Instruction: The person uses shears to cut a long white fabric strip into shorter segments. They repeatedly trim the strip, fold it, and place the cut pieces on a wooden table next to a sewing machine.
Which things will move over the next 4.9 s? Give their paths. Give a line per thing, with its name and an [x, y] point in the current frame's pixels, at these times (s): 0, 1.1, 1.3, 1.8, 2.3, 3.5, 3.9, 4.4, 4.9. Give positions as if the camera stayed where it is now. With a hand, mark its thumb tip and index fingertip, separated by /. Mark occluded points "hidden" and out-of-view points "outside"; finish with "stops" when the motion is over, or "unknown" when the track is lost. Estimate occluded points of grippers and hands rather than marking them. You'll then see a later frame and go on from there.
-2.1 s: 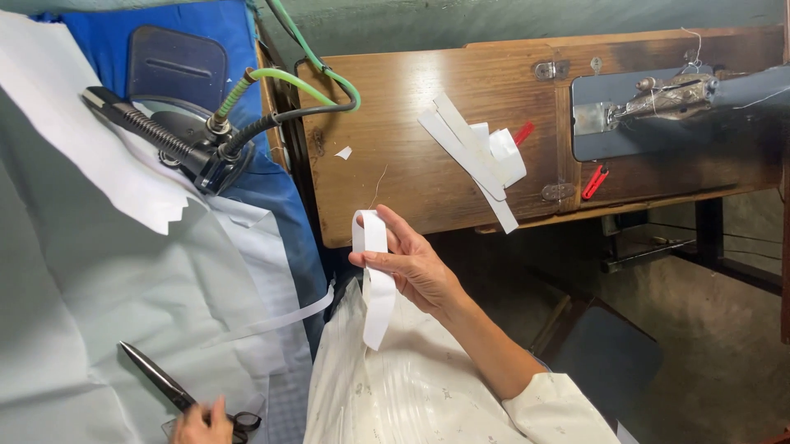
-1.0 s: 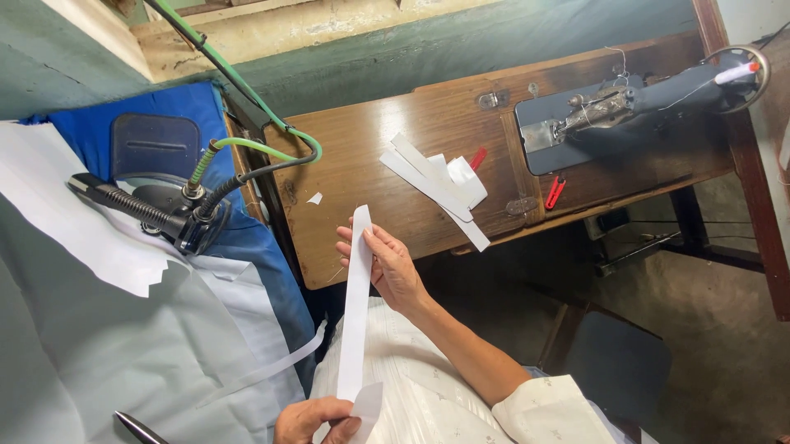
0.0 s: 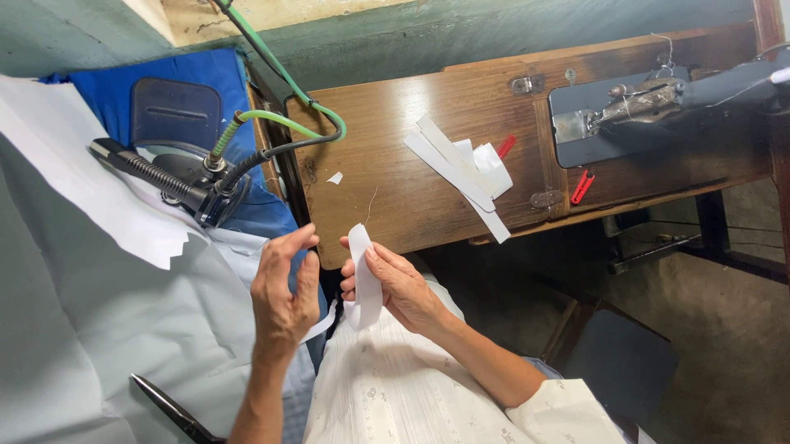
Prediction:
wide white fabric strip: [365, 279] [366, 283] [367, 283] [370, 279] [370, 283] [370, 281] [372, 284] [382, 273] [380, 277]
left hand: [313, 253]/[316, 230] [344, 264]/[344, 264] [346, 265]/[341, 253] [347, 263]/[347, 247] [352, 266]/[355, 255] [359, 268]/[361, 273] [363, 272]/[364, 275] [377, 278]/[374, 283] [370, 280]/[370, 285]
right hand: [366, 249]/[344, 242] [363, 275]/[343, 275] [369, 274]/[344, 277] [372, 270]/[348, 272] [370, 271]/[346, 249] [383, 271]/[366, 255] [381, 271]/[367, 264] [389, 260]/[381, 261] [387, 259]/[379, 257]

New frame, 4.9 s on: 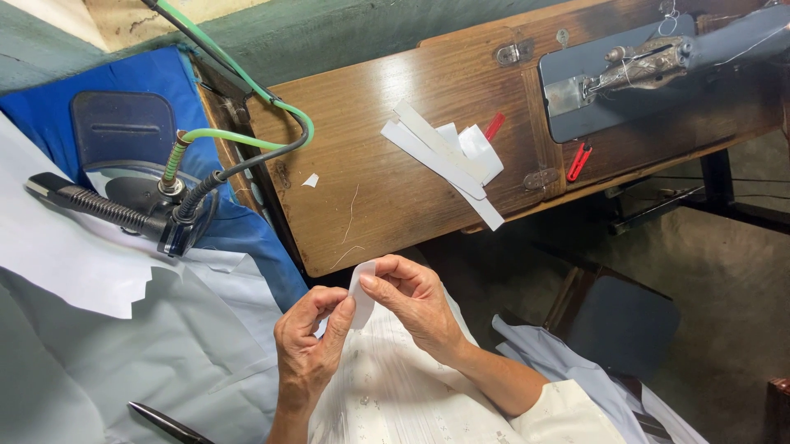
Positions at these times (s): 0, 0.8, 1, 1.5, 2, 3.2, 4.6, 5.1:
wide white fabric strip: [360, 300] [355, 296] [356, 297] [363, 280] [358, 265] [353, 273] [251, 296] [340, 268]
left hand: [350, 303]/[351, 307] [344, 296]/[348, 299] [346, 295]/[350, 298] [365, 295]/[361, 305] [327, 315]/[332, 328] [296, 323]/[300, 339] [327, 270]/[327, 269] [354, 287]/[347, 287]
right hand: [365, 281]/[357, 278] [362, 276]/[352, 265] [361, 276]/[352, 270] [369, 247]/[358, 252] [403, 202]/[392, 203] [400, 217]/[390, 218] [349, 273]/[348, 251] [349, 270]/[337, 271]

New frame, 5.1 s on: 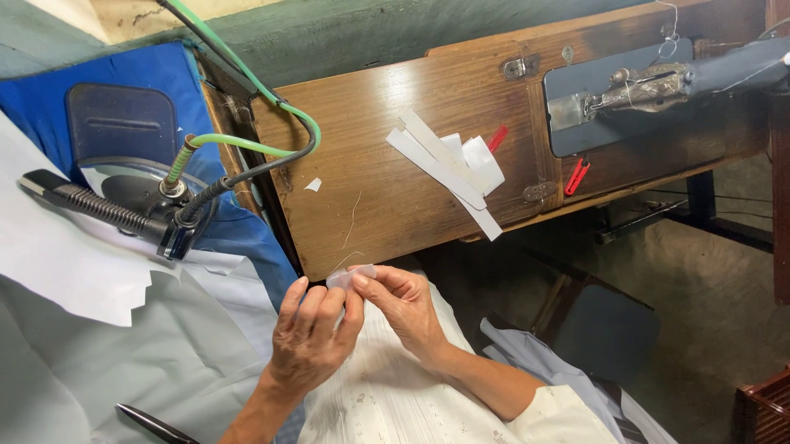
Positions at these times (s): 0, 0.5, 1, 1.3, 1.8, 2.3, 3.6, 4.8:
wide white fabric strip: [346, 279] [346, 296] [344, 291] [344, 291] [346, 288] [345, 284] [353, 284] [468, 257]
left hand: [359, 298]/[353, 298] [336, 306]/[333, 310] [334, 303]/[331, 313] [335, 303]/[332, 313] [337, 301]/[337, 310] [338, 298]/[339, 309] [301, 340]/[306, 367] [337, 201]/[326, 171]
right hand: [355, 281]/[342, 281] [358, 282]/[341, 285] [361, 275]/[344, 271] [359, 275]/[343, 272] [358, 271]/[345, 272] [352, 273]/[342, 276] [394, 234]/[389, 243] [483, 247]/[481, 244]

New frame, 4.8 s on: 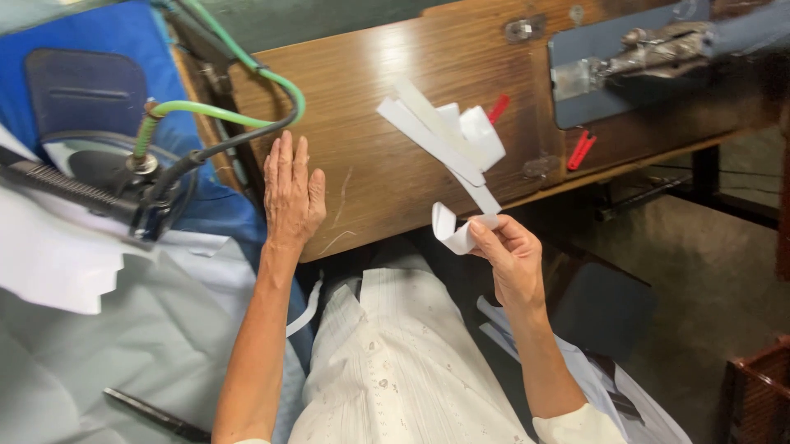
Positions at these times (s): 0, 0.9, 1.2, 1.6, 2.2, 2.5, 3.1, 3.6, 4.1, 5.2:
wide white fabric strip: [459, 234] [499, 146] stops
large metal shears: [173, 423] [173, 423] [173, 423] [173, 423] [173, 423] [173, 423] [173, 423] [173, 423] [173, 423] outside
narrow white fabric strip: [302, 318] [302, 318] [302, 318] [215, 347] outside outside outside outside outside outside
left hand: [322, 177]/[309, 145] [333, 326]/[329, 312] [360, 344]/[355, 331] [316, 393]/[311, 382] outside/[221, 425] outside [275, 436]/[298, 407] [270, 431]/[297, 407] [267, 426]/[287, 410] [269, 422]/[284, 443]
right hand: [476, 224]/[474, 221] [465, 212]/[465, 193] [377, 289]/[369, 285] [283, 298]/[284, 281] [284, 402]/[301, 390] [288, 327]/[296, 314] [282, 422]/[274, 404] [287, 408]/[279, 391] [285, 403]/[272, 383] [281, 359]/[272, 330]

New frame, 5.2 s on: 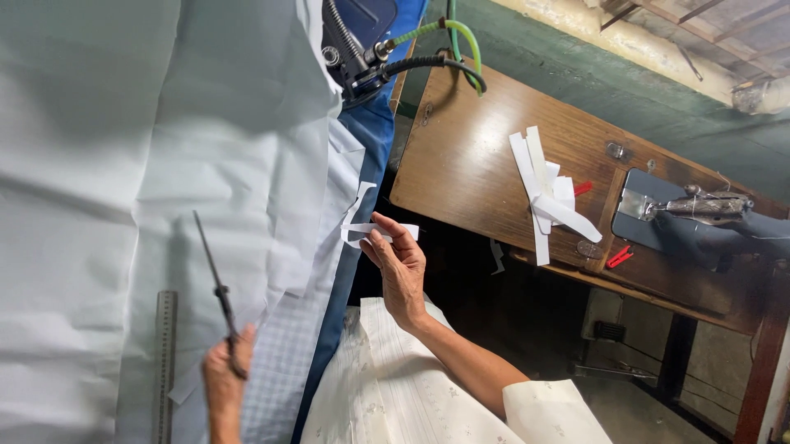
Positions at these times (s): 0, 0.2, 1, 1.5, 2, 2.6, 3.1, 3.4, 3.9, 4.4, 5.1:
large metal shears: [222, 294] [319, 305] [359, 293] [330, 279] [346, 252] [351, 326] [351, 323] [351, 322] [347, 326] [348, 320] [348, 316]
narrow white fabric strip: [364, 229] [371, 213] [406, 215] [415, 246] [404, 248] [438, 213] [440, 217] [442, 215] [441, 218] [433, 219] [432, 207]
left hand: [255, 329]/[250, 361] [326, 352]/[322, 372] [354, 341]/[336, 364] [343, 327]/[347, 332] [373, 294]/[374, 321] [339, 375]/[331, 384] [338, 370]/[322, 387] [340, 370]/[331, 379] [328, 369]/[316, 390] [331, 365]/[317, 384] [336, 361]/[323, 376]
right hand: [376, 235]/[374, 215] [378, 224]/[380, 204] [408, 223]/[409, 206] [389, 283]/[394, 238] [397, 279]/[390, 251] [412, 257]/[424, 208] [412, 259]/[430, 210] [416, 259]/[435, 209] [415, 260]/[433, 212] [405, 266]/[424, 217] [402, 260]/[423, 211]

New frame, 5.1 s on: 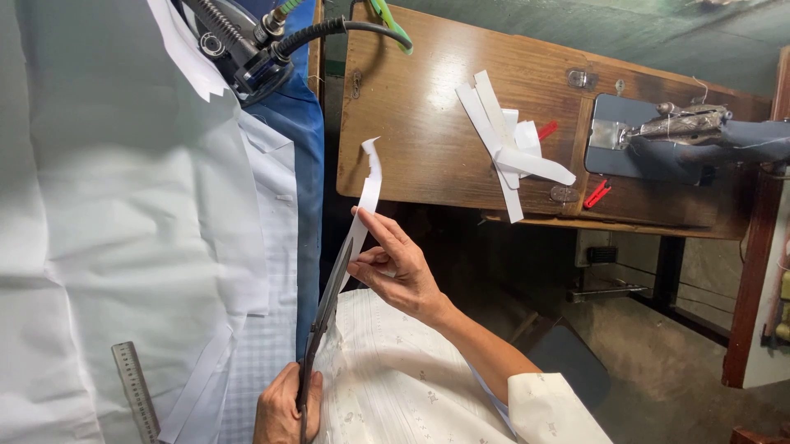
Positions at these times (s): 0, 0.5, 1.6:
right hand: [351, 269]/[361, 212] [360, 253]/[368, 196] [353, 262]/[361, 211]

